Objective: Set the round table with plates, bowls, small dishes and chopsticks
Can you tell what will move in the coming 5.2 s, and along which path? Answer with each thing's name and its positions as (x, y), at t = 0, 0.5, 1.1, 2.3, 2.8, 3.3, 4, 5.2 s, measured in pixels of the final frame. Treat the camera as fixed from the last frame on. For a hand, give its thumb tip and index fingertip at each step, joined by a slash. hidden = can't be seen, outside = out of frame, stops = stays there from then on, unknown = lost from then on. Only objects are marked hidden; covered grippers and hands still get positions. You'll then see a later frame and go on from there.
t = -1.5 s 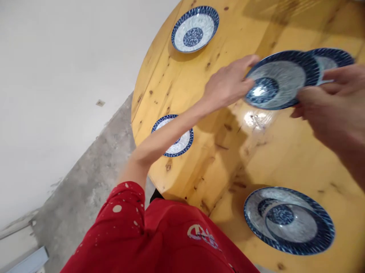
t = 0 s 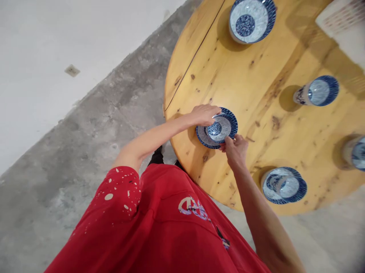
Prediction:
blue and white patterned bowl: (321, 91) (321, 91) (321, 91) (321, 91) (315, 88) (314, 48) outside outside
right hand: (224, 138)/(227, 139) (225, 139)/(226, 141) (224, 136)/(225, 140) (325, 101)/(319, 101) (306, 103)/(297, 106) (302, 72)/(295, 72) (261, 26)/(257, 24) (261, 22)/(255, 27)

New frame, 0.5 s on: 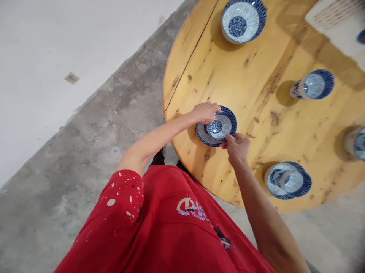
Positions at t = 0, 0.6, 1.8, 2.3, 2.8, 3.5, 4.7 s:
blue and white patterned bowl: (316, 85) (316, 85) (316, 85) (311, 83) (306, 44) outside outside
right hand: (225, 136)/(227, 138) (225, 134)/(226, 138) (322, 94)/(316, 95) (303, 98)/(295, 101) (296, 68)/(289, 68) (252, 26)/(249, 24) (253, 23)/(247, 28)

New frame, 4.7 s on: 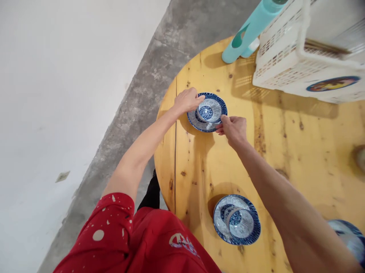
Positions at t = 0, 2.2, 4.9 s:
left hand: (200, 98)/(197, 103) outside outside

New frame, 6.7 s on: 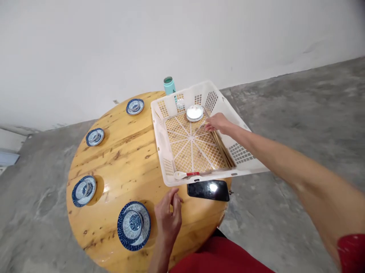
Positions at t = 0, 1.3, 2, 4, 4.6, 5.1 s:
stack of small white dishes: (195, 113) (178, 119) (130, 160) (127, 152) stops
bundle of wooden chopsticks: (222, 147) (222, 147) (222, 147) (215, 147) (204, 148) (206, 140)
left hand: (175, 195)/(179, 189) (144, 159)/(145, 154) (130, 165)/(132, 162) (115, 191)/(117, 188) (118, 192)/(120, 190) (115, 200)/(118, 198)
right hand: (203, 122)/(204, 123) (180, 125)/(180, 123) (134, 162)/(133, 161) (213, 145)/(220, 142) (203, 150)/(208, 144) (207, 138)/(213, 137)

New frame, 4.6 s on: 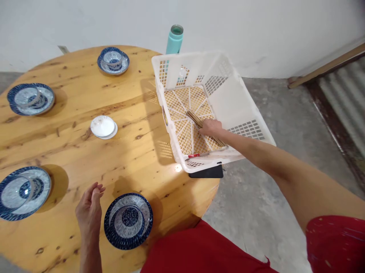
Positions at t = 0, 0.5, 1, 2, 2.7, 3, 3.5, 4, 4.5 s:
bundle of wooden chopsticks: (205, 129) (211, 120) (146, 100) (127, 133) (127, 132) (126, 131) stops
left hand: (98, 189)/(98, 185) (93, 201)/(96, 195) (107, 184)/(110, 178) (138, 149)/(138, 149) (138, 148)/(134, 145) (139, 149)/(133, 145) (135, 150)/(131, 147) (137, 148)/(132, 145) (124, 154)/(122, 151)
right hand: (200, 132)/(203, 126) (207, 119)/(211, 119) (132, 100)/(136, 104) (131, 135)/(130, 134) (131, 135)/(135, 132) (131, 134)/(134, 131) (135, 133)/(135, 133) (137, 133)/(136, 130) (139, 134)/(140, 130)

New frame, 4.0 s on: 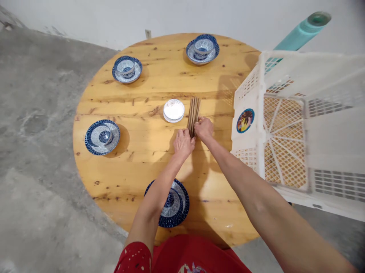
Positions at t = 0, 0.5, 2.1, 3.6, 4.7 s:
small white dish: hidden hidden (198, 137) (208, 213) (207, 214)
left hand: (193, 139)/(189, 134) (181, 138)/(178, 135) (185, 138)/(183, 139) (195, 230)/(195, 222) (152, 235)/(155, 235)

